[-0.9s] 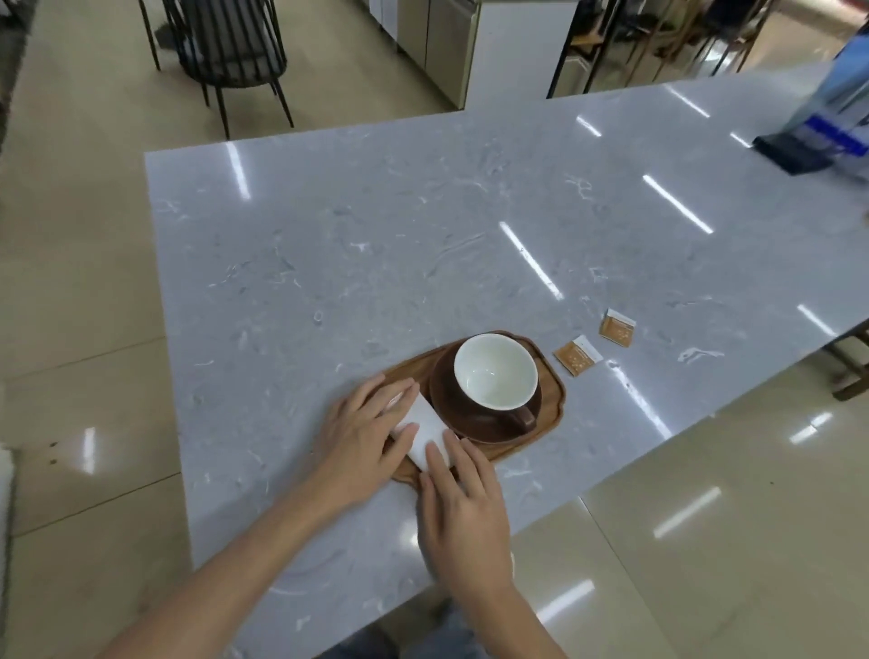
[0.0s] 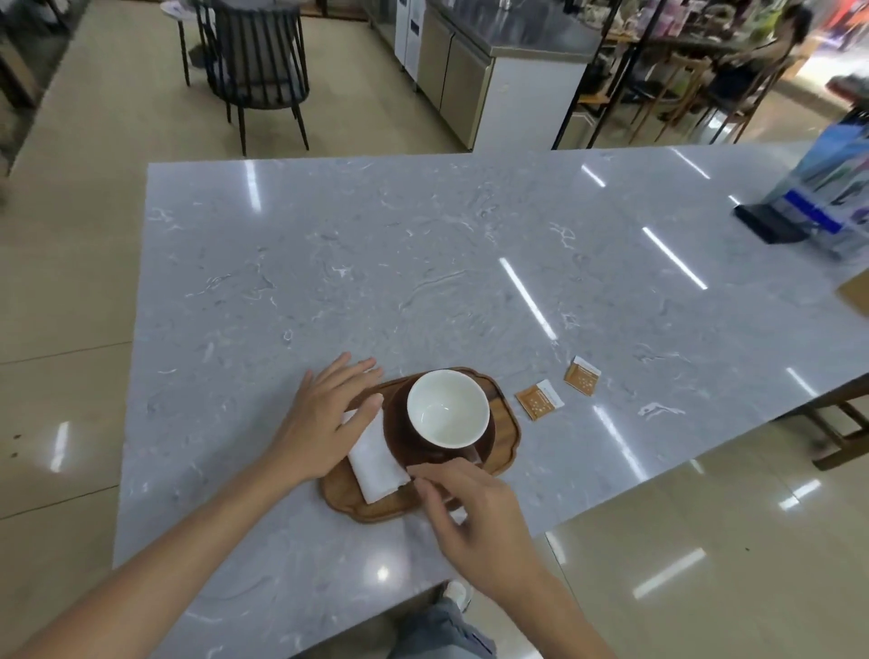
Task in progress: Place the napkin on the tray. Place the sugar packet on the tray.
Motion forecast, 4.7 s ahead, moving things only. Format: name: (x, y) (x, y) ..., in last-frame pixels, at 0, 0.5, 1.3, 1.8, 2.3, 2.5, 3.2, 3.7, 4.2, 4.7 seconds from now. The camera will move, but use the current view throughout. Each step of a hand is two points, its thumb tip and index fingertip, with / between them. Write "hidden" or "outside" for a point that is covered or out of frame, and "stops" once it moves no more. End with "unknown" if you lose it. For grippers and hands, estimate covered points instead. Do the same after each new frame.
brown and white sugar packet: (539, 399) (539, 399) (550, 379) (551, 360) (553, 374) (552, 372) (563, 374) (534, 385) (499, 406) (499, 409)
brown and white sugar packet: (582, 375) (582, 375) (582, 375) (580, 377) (580, 381) (581, 383) (567, 376) (537, 385) (496, 408) (496, 411)
left hand: (376, 398)/(382, 368) (499, 348)/(498, 347) (559, 389)/(561, 380) (560, 357)/(552, 352) (561, 385)/(550, 364) (560, 383)/(550, 363) (576, 388)/(566, 368) (548, 410)/(525, 395) (534, 451)/(515, 428) (529, 458)/(506, 433)
right hand: (420, 482)/(408, 469) (553, 392)/(568, 386) (554, 379)/(562, 372) (583, 375)/(592, 358) (582, 381)/(583, 359) (583, 384)/(585, 372) (575, 373)/(567, 348) (541, 374)/(533, 367) (496, 395)/(498, 390) (501, 392)/(493, 385)

